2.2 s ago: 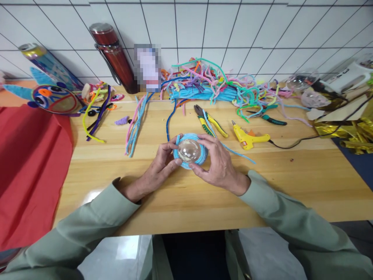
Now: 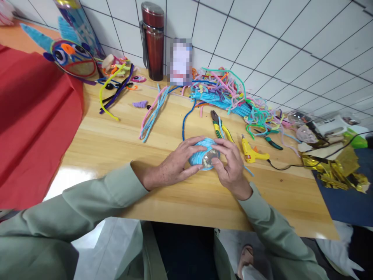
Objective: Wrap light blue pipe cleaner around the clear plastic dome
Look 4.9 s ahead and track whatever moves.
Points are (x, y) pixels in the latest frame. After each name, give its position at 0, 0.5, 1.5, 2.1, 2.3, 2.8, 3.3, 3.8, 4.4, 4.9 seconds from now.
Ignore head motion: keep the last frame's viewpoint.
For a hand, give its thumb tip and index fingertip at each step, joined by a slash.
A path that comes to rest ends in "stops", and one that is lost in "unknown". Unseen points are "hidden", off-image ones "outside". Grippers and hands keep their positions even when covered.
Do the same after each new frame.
left hand: (202, 168)/(209, 150) (202, 170)/(209, 147) (201, 169)/(211, 151) (202, 170)/(211, 151) (203, 170)/(210, 151) (200, 166)/(208, 151) (201, 164)/(209, 151) (200, 161)/(204, 150) (200, 160)/(202, 151) (198, 155)/(197, 151)
right hand: (212, 158)/(210, 146) (212, 155)/(207, 147) (208, 159)/(206, 150) (207, 157)/(208, 152) (207, 158)/(208, 153) (205, 158)/(207, 154) (206, 158)/(206, 155) (206, 161)/(204, 156) (206, 162)/(204, 153) (204, 164)/(201, 154)

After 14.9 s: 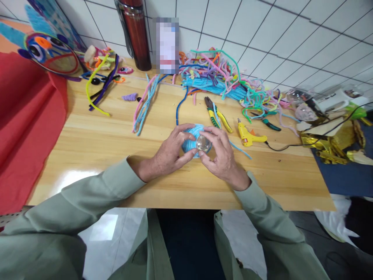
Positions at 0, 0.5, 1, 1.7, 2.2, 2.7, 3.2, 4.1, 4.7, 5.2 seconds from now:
left hand: (196, 151)/(196, 141) (196, 150)/(196, 141) (196, 149)/(195, 140) (197, 136)/(193, 128) (197, 137)/(194, 129) (199, 139)/(196, 130) (197, 138)/(195, 130) (200, 144)/(197, 131) stops
right hand: (200, 150)/(198, 132) (199, 151)/(197, 131) (200, 150)/(198, 133) (199, 149)/(196, 132) (200, 150)/(199, 132) (201, 152)/(197, 137) (200, 152)/(196, 137) (201, 153)/(199, 142) stops

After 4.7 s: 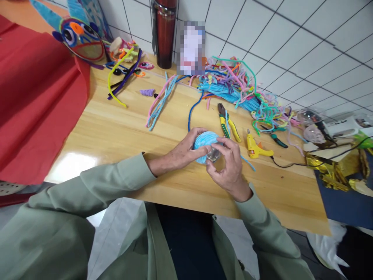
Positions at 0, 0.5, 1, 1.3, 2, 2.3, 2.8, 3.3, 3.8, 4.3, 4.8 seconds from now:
clear plastic dome wrapped in light blue pipe cleaner: (207, 148) (207, 148) (207, 148) (204, 136) (202, 136) (200, 131) (198, 131) (200, 133) stops
yellow hot glue gun: (254, 147) (254, 147) (254, 147) (254, 147) (254, 147) (252, 147) (266, 139) (254, 149) (236, 158) (231, 158) (231, 158)
left hand: (212, 148)/(209, 135) (211, 148)/(208, 135) (211, 149)/(210, 134) (201, 123)/(208, 128) (197, 124)/(201, 126) (192, 121)/(200, 122) (192, 121)/(206, 124) (199, 122)/(198, 124) (201, 127)/(199, 125) stops
right hand: (208, 158)/(210, 145) (209, 157)/(210, 145) (210, 157)/(212, 143) (221, 155)/(226, 132) (274, 160)/(266, 157) (264, 157)/(260, 145) (269, 148)/(269, 139) (248, 158)/(237, 153) (229, 165)/(226, 165) (224, 165)/(222, 165) (223, 166)/(219, 163)

